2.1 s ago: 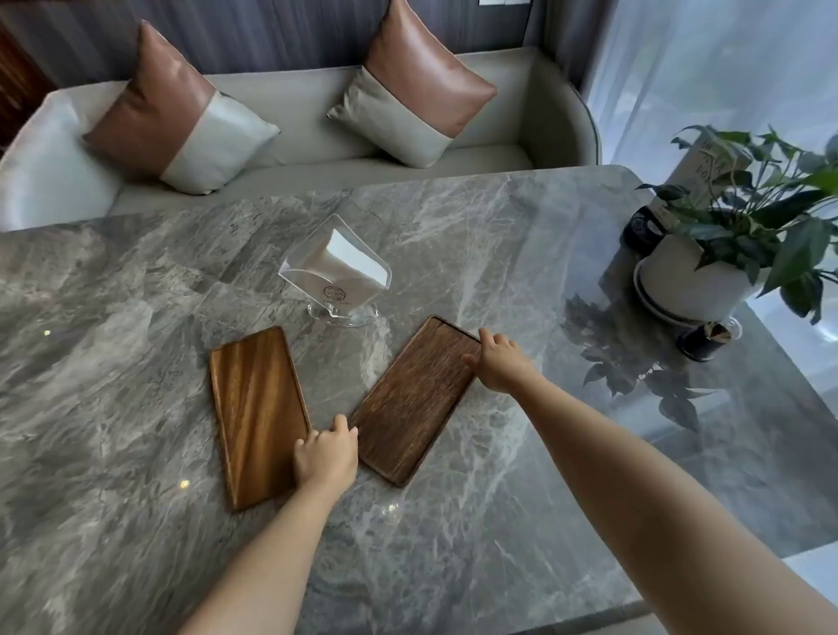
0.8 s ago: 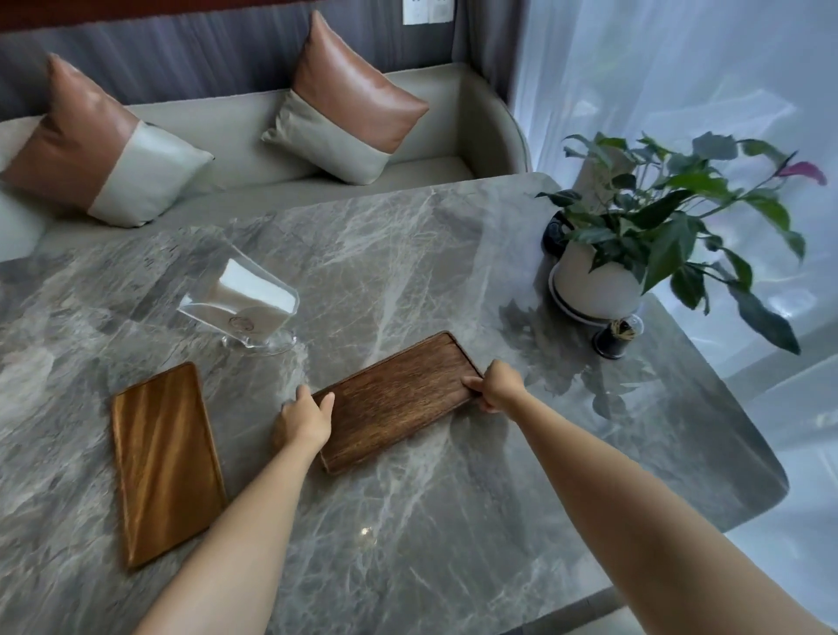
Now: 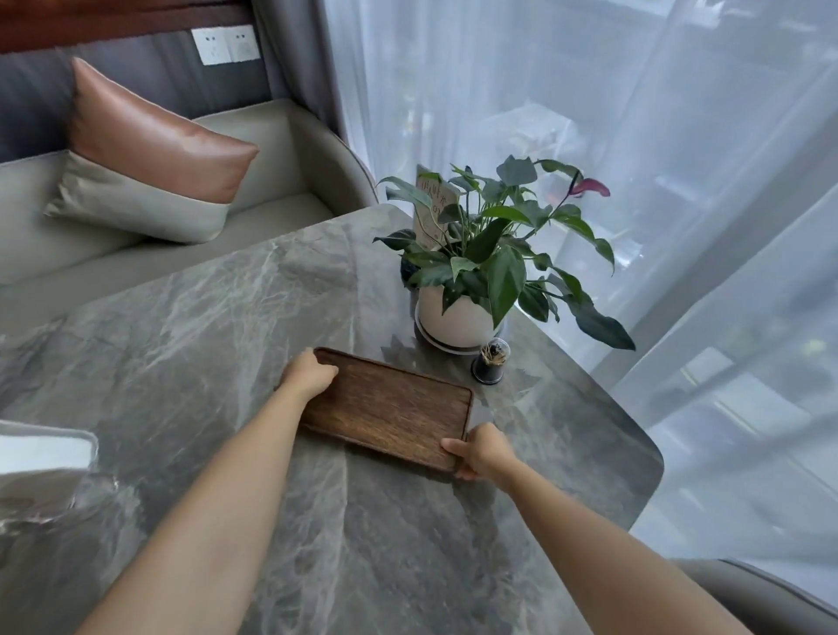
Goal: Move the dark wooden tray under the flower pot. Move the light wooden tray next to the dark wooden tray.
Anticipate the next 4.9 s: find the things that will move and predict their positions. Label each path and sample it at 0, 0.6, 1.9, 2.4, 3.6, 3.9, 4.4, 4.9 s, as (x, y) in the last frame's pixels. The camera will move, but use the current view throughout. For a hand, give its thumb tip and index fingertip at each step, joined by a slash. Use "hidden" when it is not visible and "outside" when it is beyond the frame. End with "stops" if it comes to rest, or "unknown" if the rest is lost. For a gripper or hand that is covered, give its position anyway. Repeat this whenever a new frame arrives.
dark wooden tray: (384, 408) (405, 383) (415, 372) (408, 365) stops
left hand: (335, 370)/(323, 361) (364, 330)/(358, 318) (373, 328)/(353, 304) (282, 414)/(259, 373) outside outside outside outside
right hand: (440, 440)/(461, 455) (433, 423)/(447, 449) (438, 413)/(453, 433) (331, 412)/(371, 356) outside outside outside outside

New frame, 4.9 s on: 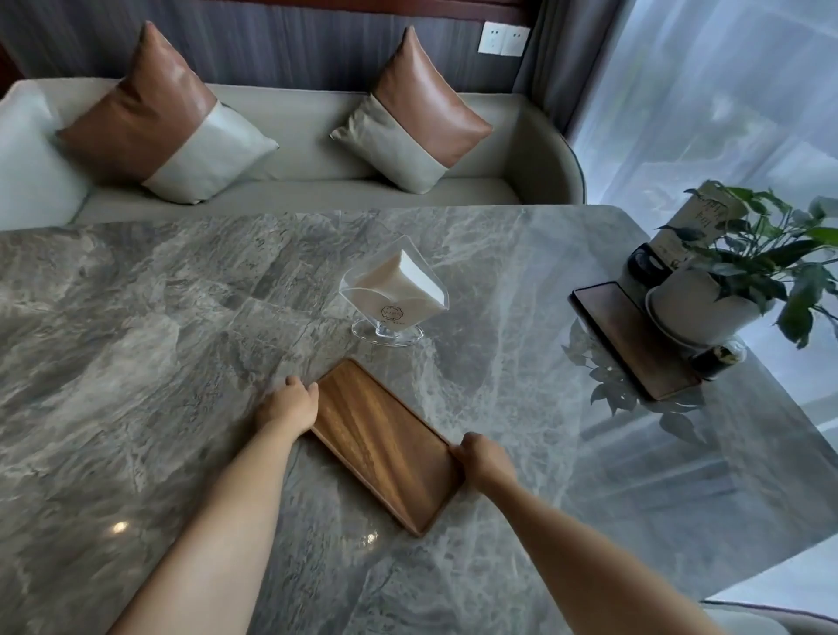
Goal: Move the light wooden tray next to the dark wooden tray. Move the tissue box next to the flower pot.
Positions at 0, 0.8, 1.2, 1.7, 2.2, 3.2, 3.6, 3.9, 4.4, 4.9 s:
light wooden tray: (382, 444) (561, 409) (594, 369) (593, 355) stops
left hand: (308, 383)/(287, 388) (477, 348)/(451, 355) (526, 305)/(498, 307) (538, 293)/(509, 291) (540, 293)/(512, 291) (541, 297)/(517, 293) (537, 288)/(518, 271) (515, 246)/(497, 208) (377, 291)/(326, 220) (366, 307)/(349, 248)
right hand: (450, 442)/(463, 459) (624, 421)/(648, 436) (644, 391)/(658, 409) (642, 378)/(645, 388) (641, 384)/(631, 390) (644, 377)/(627, 373) (606, 332)/(618, 324) (541, 286)/(562, 252) (427, 296)/(458, 241) (415, 308)/(434, 256)

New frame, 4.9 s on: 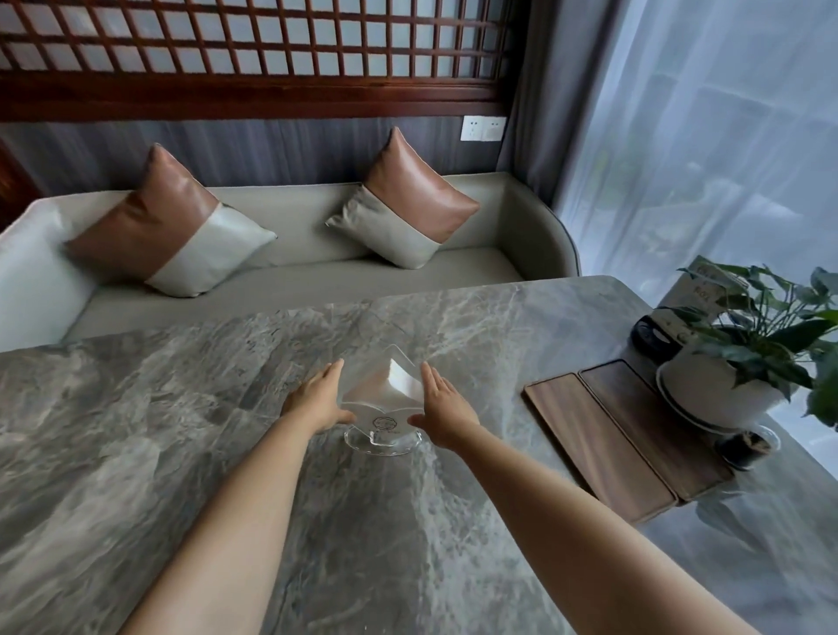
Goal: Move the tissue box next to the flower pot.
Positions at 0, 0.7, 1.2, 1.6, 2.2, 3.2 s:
clear acrylic tissue holder: (384, 401) (398, 420) (574, 430) (762, 479) outside outside
left hand: (356, 418)/(338, 354) (373, 438)/(360, 393) (557, 443)/(541, 396) (748, 485)/(727, 431) outside outside
right hand: (408, 418)/(426, 359) (426, 437)/(440, 390) (613, 454)/(639, 407) (826, 513)/outside outside outside

